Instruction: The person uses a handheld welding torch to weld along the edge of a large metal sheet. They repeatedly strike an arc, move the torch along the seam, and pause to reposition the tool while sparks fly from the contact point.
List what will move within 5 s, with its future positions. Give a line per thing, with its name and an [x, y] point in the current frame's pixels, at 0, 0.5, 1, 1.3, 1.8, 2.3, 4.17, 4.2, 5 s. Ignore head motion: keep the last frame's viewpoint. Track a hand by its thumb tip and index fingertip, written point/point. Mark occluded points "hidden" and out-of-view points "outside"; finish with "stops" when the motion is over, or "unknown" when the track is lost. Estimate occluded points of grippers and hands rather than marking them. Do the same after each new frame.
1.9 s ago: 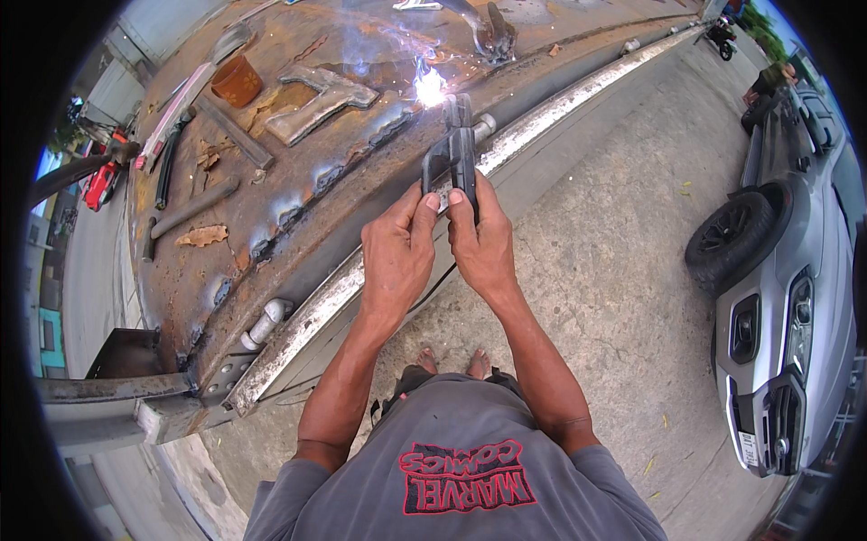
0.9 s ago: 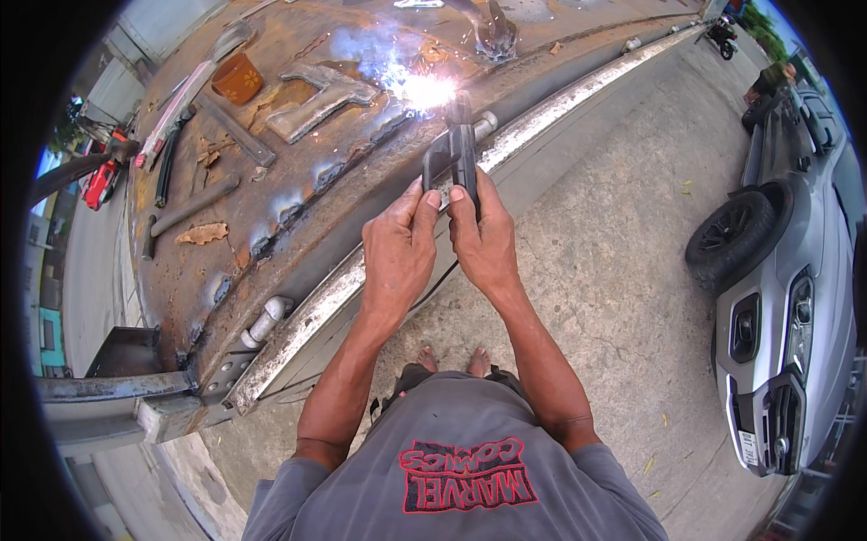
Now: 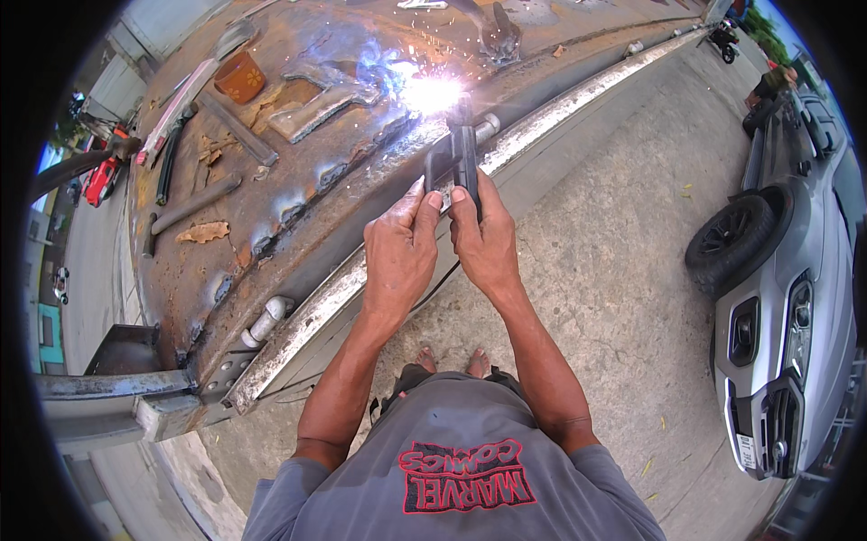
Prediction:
black welding electrode holder: [461, 149] [486, 151] [514, 146] [498, 128] [488, 122] [487, 121] [483, 133] [483, 133] [481, 127]
left hand: [434, 196]/[423, 184] [460, 204]/[458, 206] [476, 206]/[462, 185] [485, 198]/[466, 171] [481, 198]/[466, 173] [477, 196]/[465, 176] [480, 199]/[470, 184] stops
right hand: [458, 192]/[457, 174] [477, 195]/[476, 173] [508, 184]/[498, 167] [497, 167]/[488, 154] [489, 164]/[481, 149] [488, 161]/[480, 149] stops

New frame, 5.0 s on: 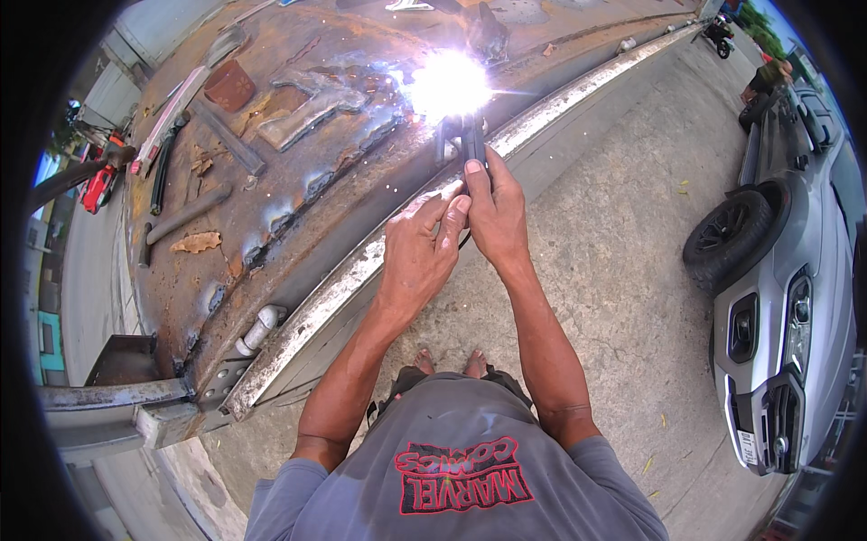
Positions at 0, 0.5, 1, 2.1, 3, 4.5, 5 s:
black welding electrode holder: [469, 130] [467, 126] [465, 126] [460, 127] [500, 141] [440, 418] [416, 419]
left hand: [467, 200]/[461, 190] [468, 201]/[463, 185] [464, 203]/[458, 192] [464, 207]/[458, 195] [465, 344]/[458, 319] [459, 480]/[448, 474] [468, 532]/[473, 534]
right hand: [473, 162]/[463, 155] [471, 162]/[467, 151] [470, 161]/[467, 156] [467, 161]/[467, 163] [501, 189]/[486, 172] [462, 431]/[450, 419] [429, 456]/[438, 423]

